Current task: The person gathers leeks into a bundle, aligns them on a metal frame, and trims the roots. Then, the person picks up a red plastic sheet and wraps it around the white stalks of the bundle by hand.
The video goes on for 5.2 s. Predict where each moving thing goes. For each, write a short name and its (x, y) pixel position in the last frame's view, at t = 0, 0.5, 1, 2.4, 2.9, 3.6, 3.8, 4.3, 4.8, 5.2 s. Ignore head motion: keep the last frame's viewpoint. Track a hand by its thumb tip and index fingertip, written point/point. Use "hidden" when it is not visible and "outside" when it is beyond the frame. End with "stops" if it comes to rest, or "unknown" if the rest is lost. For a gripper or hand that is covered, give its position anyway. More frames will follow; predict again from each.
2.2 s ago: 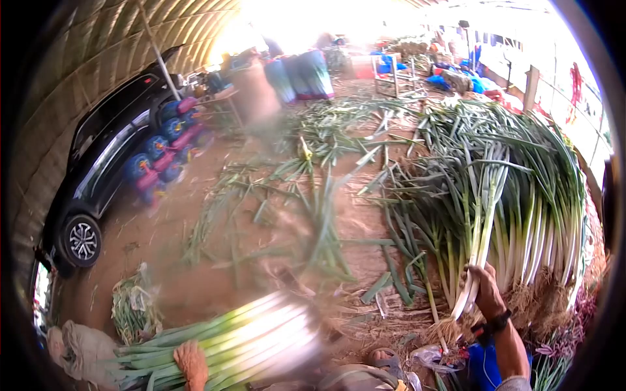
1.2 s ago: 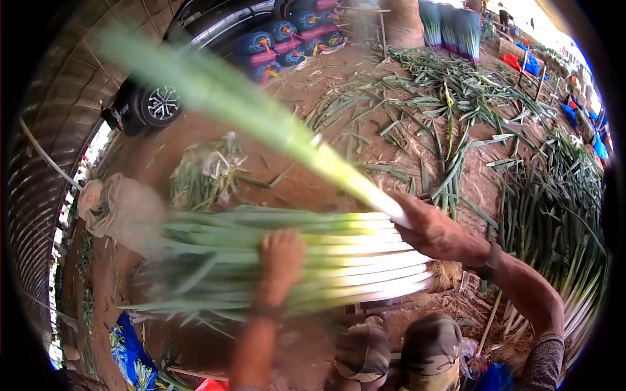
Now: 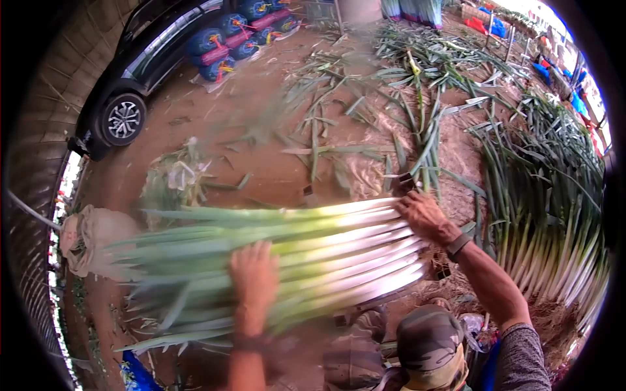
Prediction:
small bunch of leeks: (298, 215) (279, 213) (291, 212) (291, 221) (295, 221) (296, 219) (296, 219) (299, 219) (294, 221) (292, 219)
left hand: (274, 258)/(267, 243) (270, 257)/(265, 241) (275, 220)/(272, 198) (274, 226)/(274, 215) (288, 226)/(289, 213) (289, 213)/(286, 218) (292, 215)/(292, 215) (294, 212)/(293, 215) (262, 211)/(260, 210) (258, 194)/(250, 172)
right hand: (404, 213)/(400, 206) (385, 229)/(383, 215) (386, 230)/(383, 215) (378, 217)/(376, 206) (368, 214)/(365, 209) stops

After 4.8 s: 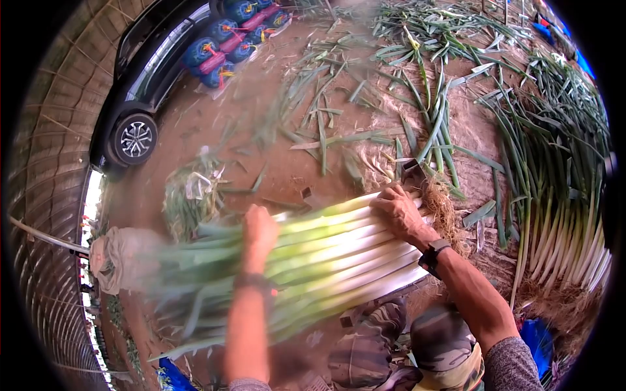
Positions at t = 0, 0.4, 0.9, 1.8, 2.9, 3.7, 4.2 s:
left hand: (267, 216)/(265, 216) (258, 202)/(247, 182) (264, 237)/(263, 233) (215, 252)/(205, 247) (277, 240)/(271, 225) (286, 250)/(272, 236) (287, 251)/(274, 232)
right hand: (378, 212)/(373, 208) (375, 211)/(372, 204) (378, 213)/(374, 207) (374, 215)/(373, 206) (384, 213)/(377, 206) (381, 218)/(379, 204) (492, 234)/(494, 228)

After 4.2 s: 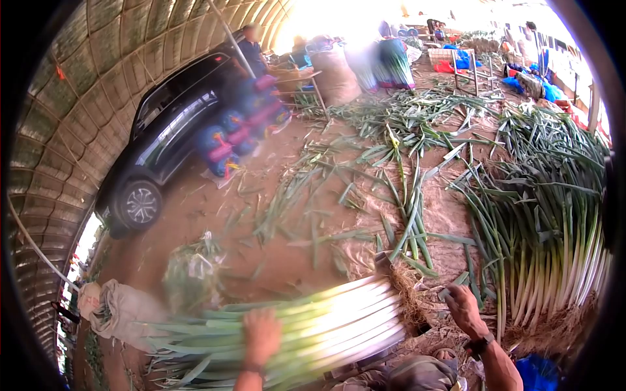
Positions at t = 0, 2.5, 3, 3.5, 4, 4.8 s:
single leek: hidden hidden hidden (572, 243) (504, 212) (424, 264)

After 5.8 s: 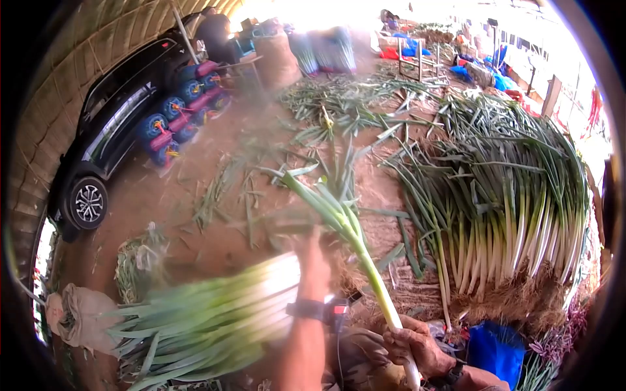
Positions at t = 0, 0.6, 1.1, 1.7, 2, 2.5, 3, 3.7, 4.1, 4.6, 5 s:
single leek: (359, 246) (349, 250) (193, 240) (207, 279) (217, 280) stops
left hand: (316, 225)/(323, 229) (352, 229)/(350, 227) (145, 230)/(154, 212) (198, 289)/(197, 292) (212, 292)/(209, 299) (215, 299)/(209, 288) (214, 299)/(209, 289) (211, 290)/(208, 279) (189, 281)/(187, 284) (172, 297)/(163, 294) (167, 297)/(162, 295)
right hand: (395, 332)/(389, 330) (390, 341)/(385, 332) (308, 289)/(305, 273) (264, 260)/(255, 249) (271, 257)/(259, 250) (290, 253)/(279, 248) (282, 265)/(274, 256) stops

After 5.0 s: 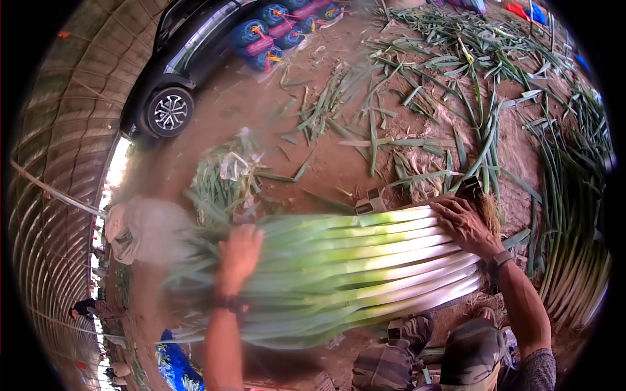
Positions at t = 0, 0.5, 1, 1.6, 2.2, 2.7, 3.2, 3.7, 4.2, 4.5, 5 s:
left hand: (259, 234)/(251, 228) (286, 225)/(284, 207) (308, 239)/(305, 215) (364, 285)/(362, 259) (367, 284)/(363, 257) (369, 294)/(367, 264) (420, 359)/(416, 345) (416, 361)/(412, 342) (413, 353)/(412, 335) (412, 354)/(411, 334) (409, 360)/(407, 341)
right hand: (444, 221)/(435, 205) (443, 221)/(436, 202) (452, 237)/(450, 211) (438, 251)/(436, 224) (444, 269)/(444, 243) outside outside/(464, 387) outside/(471, 384) (475, 384)/(479, 378) (468, 381)/(474, 369) (522, 349)/(523, 347)

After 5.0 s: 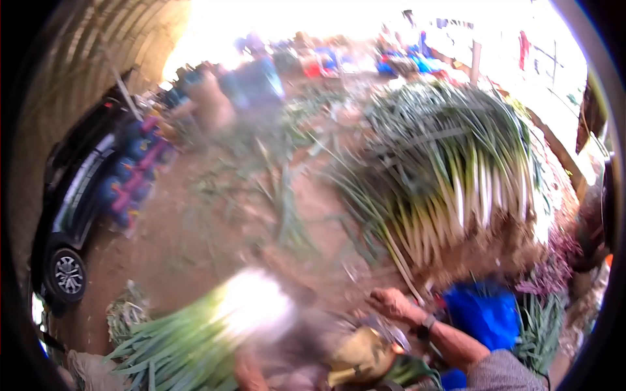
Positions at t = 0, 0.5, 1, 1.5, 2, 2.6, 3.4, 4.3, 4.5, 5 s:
left hand: (250, 354)/(248, 347) (252, 343)/(257, 339) (250, 349)/(252, 342) (251, 350)/(255, 345) outside/(256, 384) outside outside outside outside outside
right hand: (369, 307)/(373, 305) (432, 377)/(431, 378) (426, 349)/(427, 349) (421, 351)/(418, 350) (325, 311)/(313, 299) (294, 334)/(282, 328) (304, 326)/(292, 320) (299, 331)/(287, 325) (297, 333)/(285, 327) (239, 377)/(224, 337)

